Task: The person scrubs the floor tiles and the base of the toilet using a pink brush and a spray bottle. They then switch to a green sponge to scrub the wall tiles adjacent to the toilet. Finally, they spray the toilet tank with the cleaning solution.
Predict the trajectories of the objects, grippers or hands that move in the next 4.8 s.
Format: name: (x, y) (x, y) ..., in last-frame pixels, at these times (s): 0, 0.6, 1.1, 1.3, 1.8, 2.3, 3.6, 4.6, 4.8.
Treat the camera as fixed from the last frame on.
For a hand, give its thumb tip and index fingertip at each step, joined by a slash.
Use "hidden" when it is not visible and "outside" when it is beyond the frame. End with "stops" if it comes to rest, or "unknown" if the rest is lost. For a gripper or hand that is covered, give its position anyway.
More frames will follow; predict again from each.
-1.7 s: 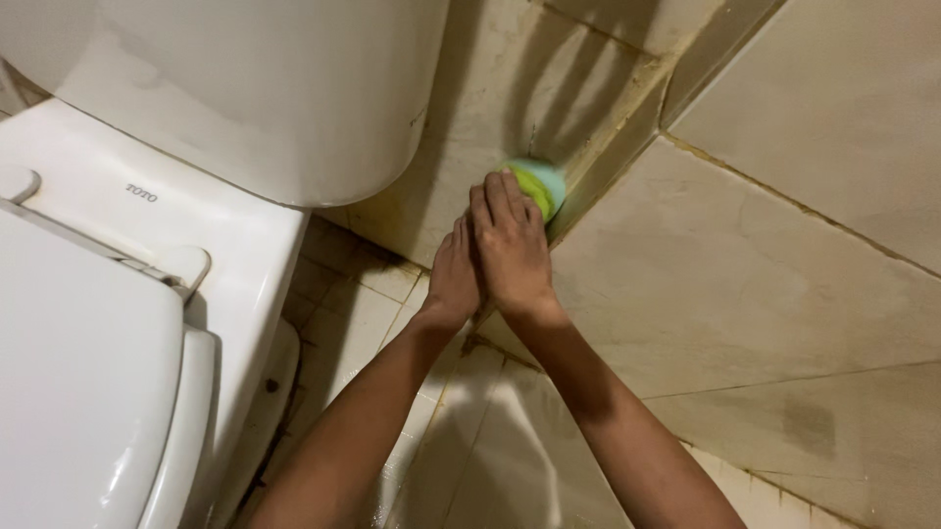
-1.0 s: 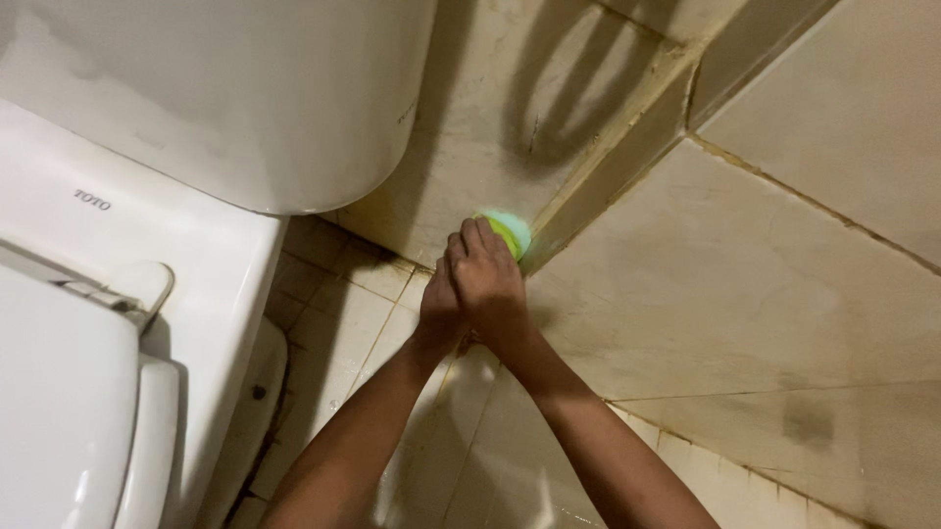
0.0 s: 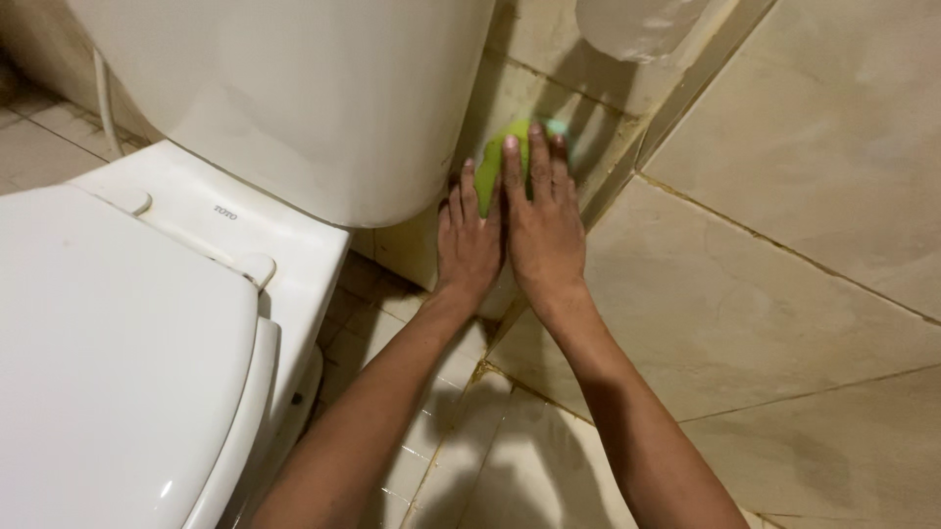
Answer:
green and light blue sponge: (518, 169) (474, 234) (467, 247) (483, 215) (489, 198) (449, 255) (498, 248) (506, 282) (506, 264)
left hand: (489, 224)/(491, 170) (455, 281)/(453, 245) (452, 294)/(452, 245) (463, 267)/(468, 212) (471, 254)/(474, 198) (443, 296)/(434, 255) (472, 292)/(481, 250) (489, 328)/(510, 280) (479, 300)/(511, 257)
right hand: (509, 194)/(510, 138) (481, 262)/(463, 219) (494, 275)/(464, 230) (518, 258)/(477, 203) (513, 237)/(482, 187) (469, 280)/(439, 241) (503, 292)/(497, 236) (532, 362)/(519, 324) (536, 347)/(523, 312)

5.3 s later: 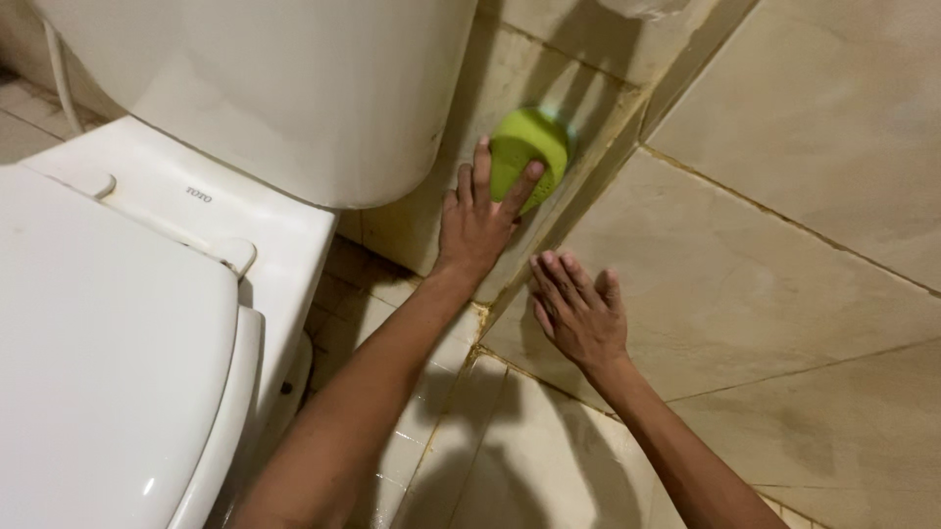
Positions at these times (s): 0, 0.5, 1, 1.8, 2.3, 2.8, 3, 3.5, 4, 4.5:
green and light blue sponge: (525, 162) (482, 251) (499, 206) (487, 228) (464, 218) (465, 244) (467, 249) (499, 244) (582, 102) (534, 207)
left hand: (516, 207)/(528, 170) (475, 285)/(497, 250) (492, 246)/(515, 197) (482, 272)/(503, 232) (432, 255)/(484, 217) (429, 281)/(479, 239) (455, 290)/(477, 240) (487, 292)/(506, 236) (572, 183)/(590, 90) (530, 257)/(539, 189)
right hand: (536, 294)/(536, 254) (529, 305)/(531, 263) (525, 305)/(528, 264) (529, 304)/(531, 262) (530, 305)/(532, 265) (533, 303)/(537, 260) (533, 308)/(535, 266) (540, 310)/(542, 269) (544, 310)/(544, 267) (550, 318)/(550, 277)

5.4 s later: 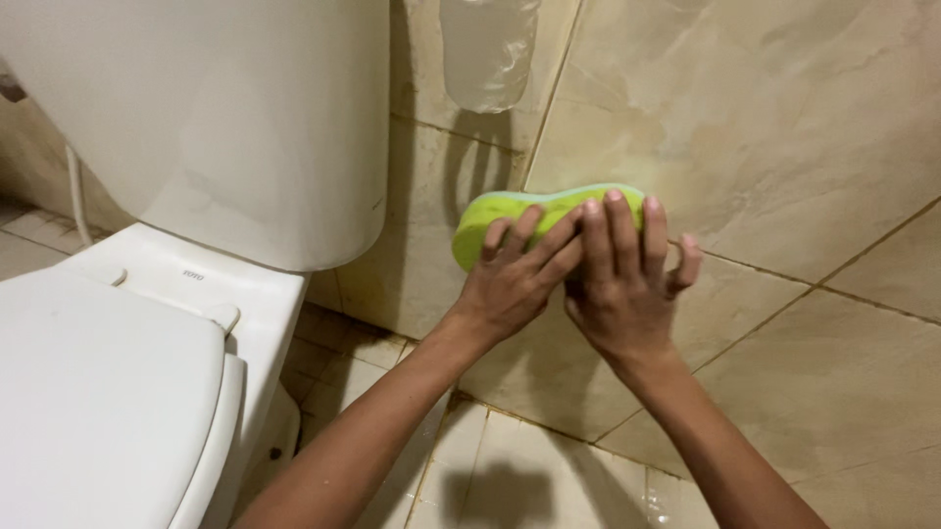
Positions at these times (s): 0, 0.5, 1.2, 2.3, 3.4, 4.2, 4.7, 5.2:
green and light blue sponge: (550, 228) (539, 285) (532, 311) (517, 365) (540, 323) (530, 316) (551, 290) (518, 368)
left hand: (547, 260)/(585, 229) (529, 305)/(546, 276) (525, 323)/(538, 292) (501, 389)/(527, 356) (508, 345)/(523, 311) (498, 325)/(517, 300) (516, 302)/(540, 274) (483, 387)/(505, 357)
right hand: (585, 254)/(596, 206) (558, 321)/(575, 281) (554, 332)/(552, 299) (554, 389)/(539, 360) (572, 345)/(568, 318) (572, 335)/(556, 311) (590, 316)/(579, 291) (553, 395)/(534, 367)

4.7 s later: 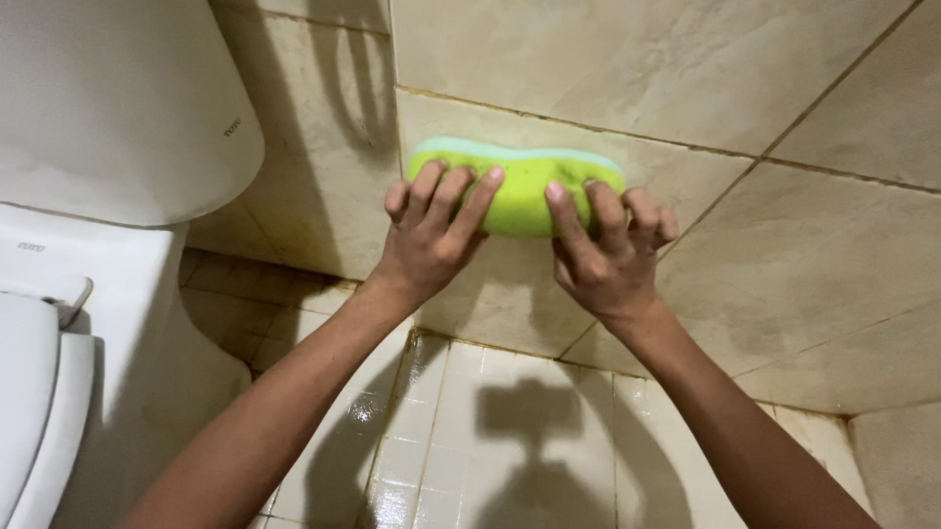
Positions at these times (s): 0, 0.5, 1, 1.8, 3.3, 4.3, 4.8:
green and light blue sponge: (516, 190) (494, 286) (491, 273) outside (648, 98) (712, 95) (644, 152)
left hand: (475, 211)/(497, 169) (458, 310)/(478, 276) (454, 290)/(476, 263) outside (596, 118)/(679, 53) (692, 145)/(742, 41) (611, 174)/(679, 132)
right hand: (569, 218)/(552, 186) (535, 311)/(511, 284) (534, 295)/(514, 262) outside (669, 161)/(745, 79) (727, 160)/(801, 101) (661, 201)/(729, 142)

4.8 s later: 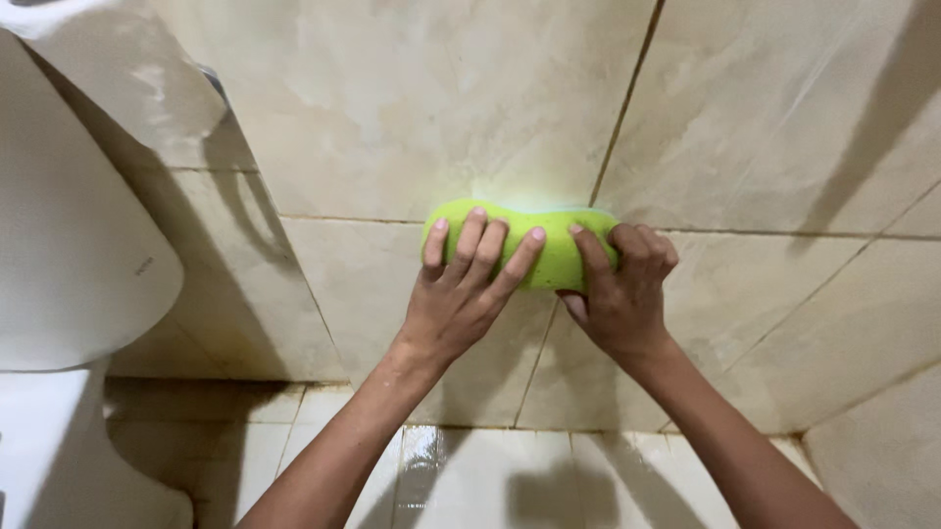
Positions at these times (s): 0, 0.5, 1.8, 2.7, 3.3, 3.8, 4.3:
green and light blue sponge: (520, 245) (453, 188) (447, 239) (456, 239) (412, 196) (415, 272) (419, 208)
left hand: (501, 267)/(534, 230) (410, 219)/(401, 156) (427, 272)/(418, 217) (446, 262)/(450, 224) (379, 224)/(380, 171) (405, 298)/(409, 259) (390, 241)/(391, 188)
right hand: (553, 277)/(576, 229) (492, 229)/(497, 166) (488, 276)/(478, 217) (493, 284)/(496, 228) (454, 239)/(442, 177) (449, 313)/(441, 265) (464, 248)/(446, 190)

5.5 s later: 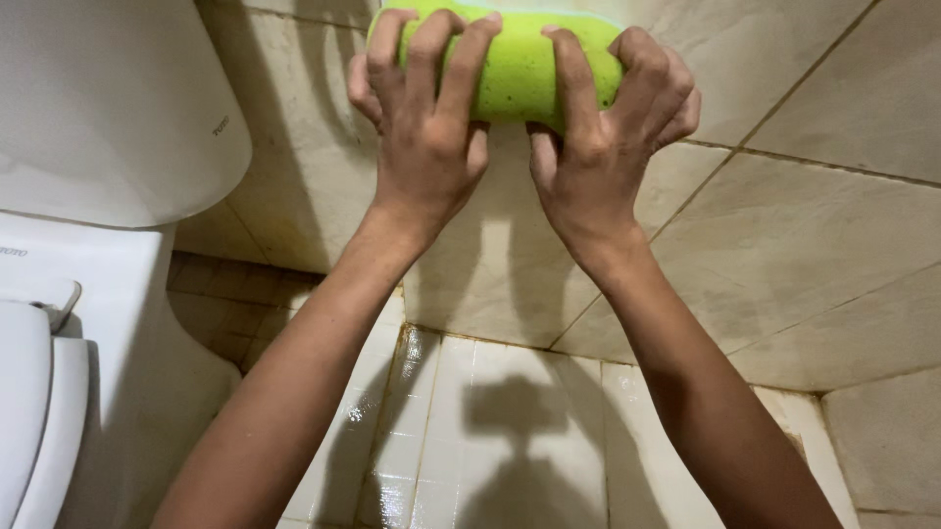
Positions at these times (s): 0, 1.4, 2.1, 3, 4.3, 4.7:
green and light blue sponge: (498, 63) (481, 242) (577, 266) (487, 259) (461, 241) (452, 233)
left hand: (450, 114)/(480, 43) (459, 253)/(478, 231) (554, 286)/(582, 262) (455, 275)/(486, 249) (437, 253)/(459, 226) (432, 252)/(450, 221)
right hand: (554, 131)/(558, 58) (526, 256)/(509, 237) (615, 287)/(614, 263) (525, 273)/(514, 249) (500, 257)/(482, 232) (484, 263)/(475, 219)

